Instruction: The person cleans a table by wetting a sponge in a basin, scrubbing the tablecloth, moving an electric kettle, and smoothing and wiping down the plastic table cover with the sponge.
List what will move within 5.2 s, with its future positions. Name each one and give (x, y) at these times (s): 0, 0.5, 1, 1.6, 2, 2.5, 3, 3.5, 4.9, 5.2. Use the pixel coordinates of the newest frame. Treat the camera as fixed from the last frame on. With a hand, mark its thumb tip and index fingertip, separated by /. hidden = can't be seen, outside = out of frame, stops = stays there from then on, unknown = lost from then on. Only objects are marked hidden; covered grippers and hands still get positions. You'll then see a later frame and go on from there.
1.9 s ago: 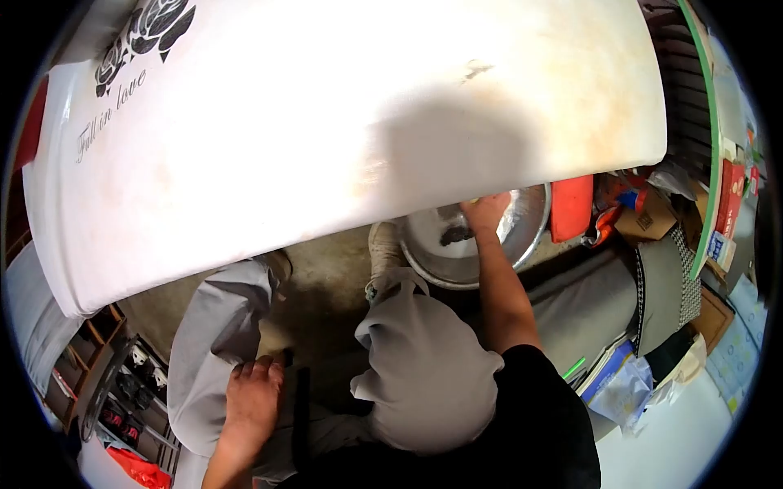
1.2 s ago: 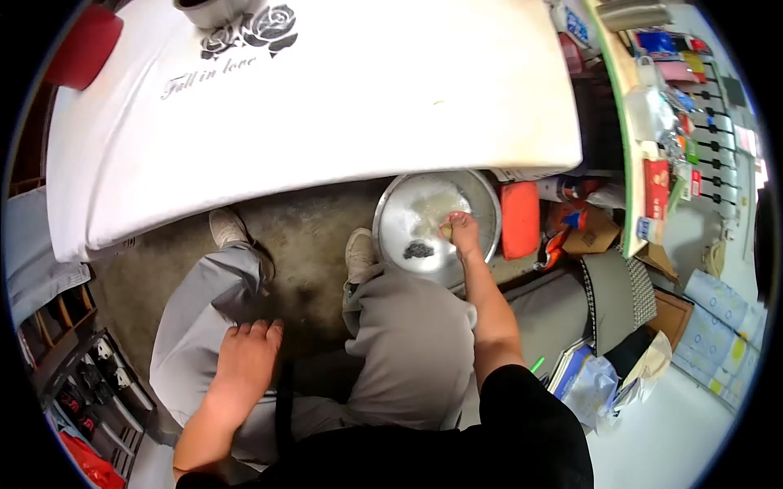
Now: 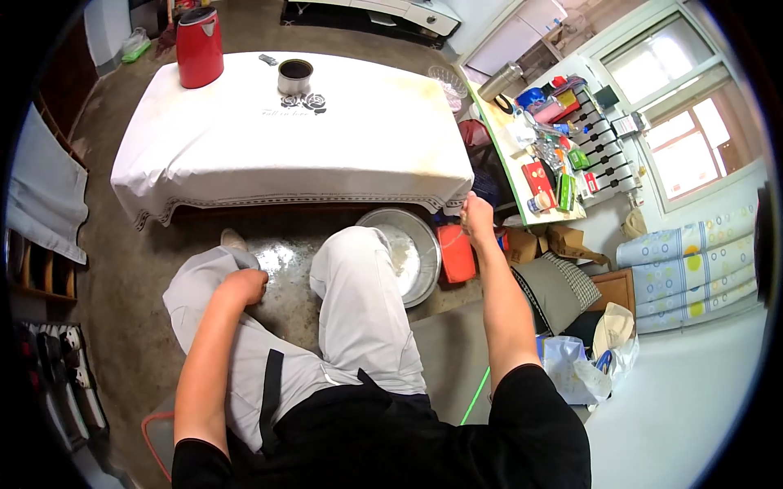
yellow sponge: (465, 210) hidden hidden hidden (507, 196) (424, 235) (444, 262) (449, 279) (263, 109) (142, 149)
left hand: (258, 290)/(260, 285) (256, 293)/(261, 288) (259, 291)/(261, 287) (258, 294)/(260, 289) (262, 289)/(262, 285) (256, 294)/(260, 290) (260, 293)/(261, 290) (278, 325)/(285, 320) (219, 249)/(221, 243) (227, 274)/(232, 269)
right hand: (471, 191)/(466, 206) (490, 183)/(483, 200) (498, 169)/(492, 187) (527, 137)/(521, 156) (519, 173)/(512, 179) (434, 219)/(430, 216) (475, 254)/(448, 249) (490, 275)/(462, 269) (249, 105)/(261, 91) (142, 153)/(143, 144)

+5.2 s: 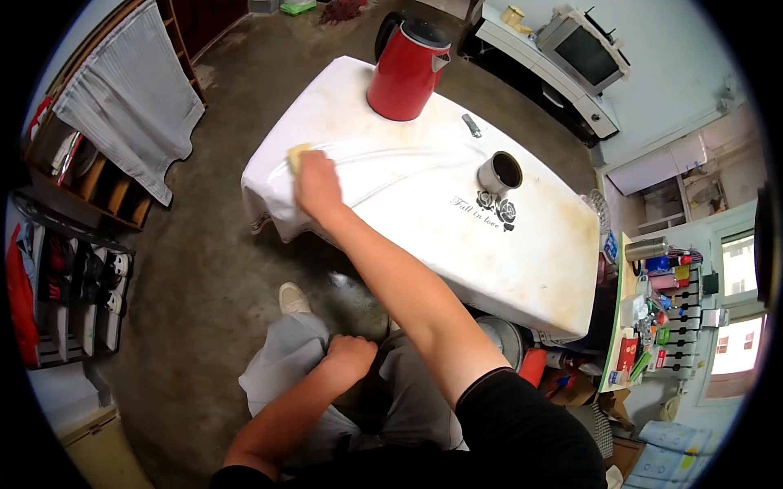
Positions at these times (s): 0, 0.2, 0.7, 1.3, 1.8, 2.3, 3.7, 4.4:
yellow sponge: (300, 161) (345, 158) (295, 167) (414, 202) stops
red electric kettle: (406, 71) (406, 71) (406, 71) (406, 71) (406, 71) (406, 71) (414, 77) (550, 269)
metal cup: (499, 172) (499, 172) (499, 172) (499, 172) (502, 169) (568, 256) hidden (574, 247)
left hand: (359, 359)/(363, 352) (356, 352)/(359, 344) (358, 357)/(361, 349) (361, 359)/(365, 355) (360, 351)/(359, 350) (361, 354)/(362, 351) (358, 363)/(363, 355) (515, 221)/(508, 181)
right hand: (302, 175)/(306, 162) (342, 167)/(357, 141) (297, 187)/(298, 168) (466, 189)/(481, 168) (498, 172)/(524, 157) (563, 242)/(591, 243) (443, 64)/(450, 63) (616, 308)/(626, 300)

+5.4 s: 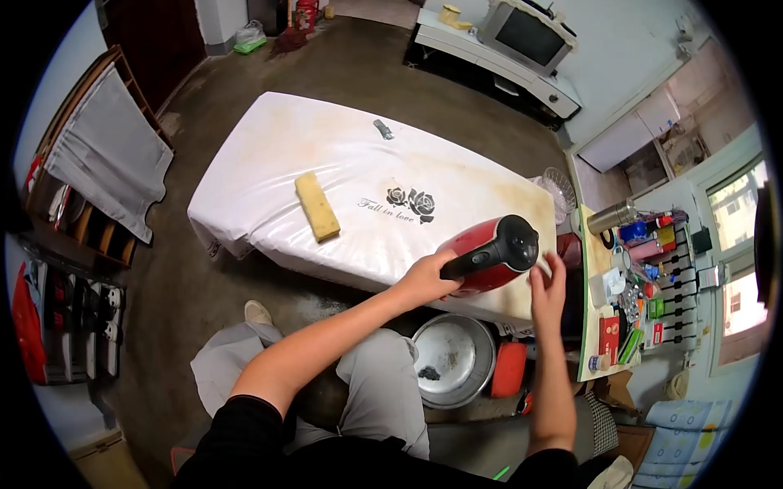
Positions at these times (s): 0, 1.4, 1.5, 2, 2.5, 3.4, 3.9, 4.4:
table with white rose-print tablecloth: (373, 198) (372, 205) (372, 204) (374, 205) (374, 205) (368, 217) (354, 224) (341, 213)
left hand: (462, 282)/(463, 269) (266, 245)/(278, 239) (266, 243)/(278, 235) (264, 235)/(281, 230) (263, 229)/(278, 223) (271, 260)/(282, 257) (198, 268)/(217, 272) (187, 258)/(191, 258)
right hand: (536, 270)/(549, 254) (514, 295)/(500, 286) (514, 295)/(501, 284) (513, 291)/(502, 279) (512, 292)/(502, 282) (522, 300)/(509, 288) (420, 334)/(420, 328) (295, 243)/(297, 207)

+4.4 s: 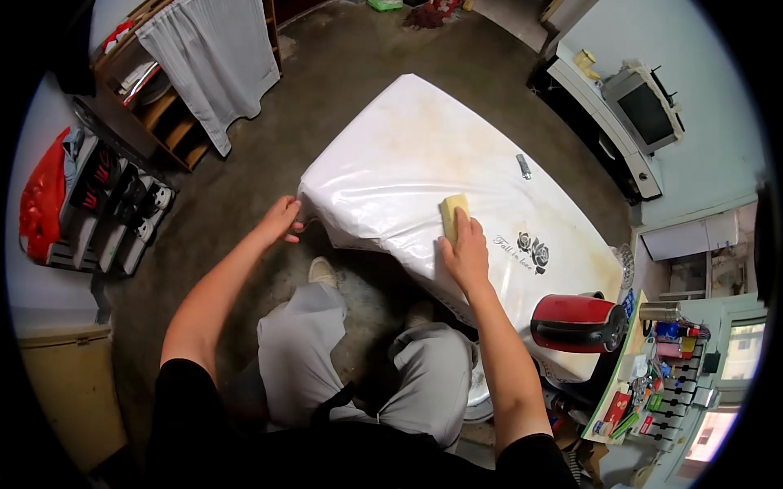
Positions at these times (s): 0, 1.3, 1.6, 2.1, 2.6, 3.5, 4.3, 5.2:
yellow sponge: (454, 218) (456, 167) (376, 164) (387, 184) (420, 196) (353, 178) (356, 115) (456, 90)
table with white rose-print tablecloth: (483, 226) (482, 228) (474, 227) (473, 231) (482, 224) (462, 204) stops
left hand: (299, 203)/(298, 202) (298, 201)/(292, 212) (295, 200)/(287, 209) (303, 198)/(303, 208) (296, 205)/(295, 217) (310, 197)/(315, 204) (361, 185)/(361, 189) (363, 182)/(362, 187)
right hand: (444, 241)/(462, 209) (455, 176)/(457, 174) (387, 186)/(386, 168) (388, 194)/(389, 189) (430, 213)/(426, 187) (371, 192)/(355, 172) (379, 125)/(370, 112) (462, 103)/(462, 95)

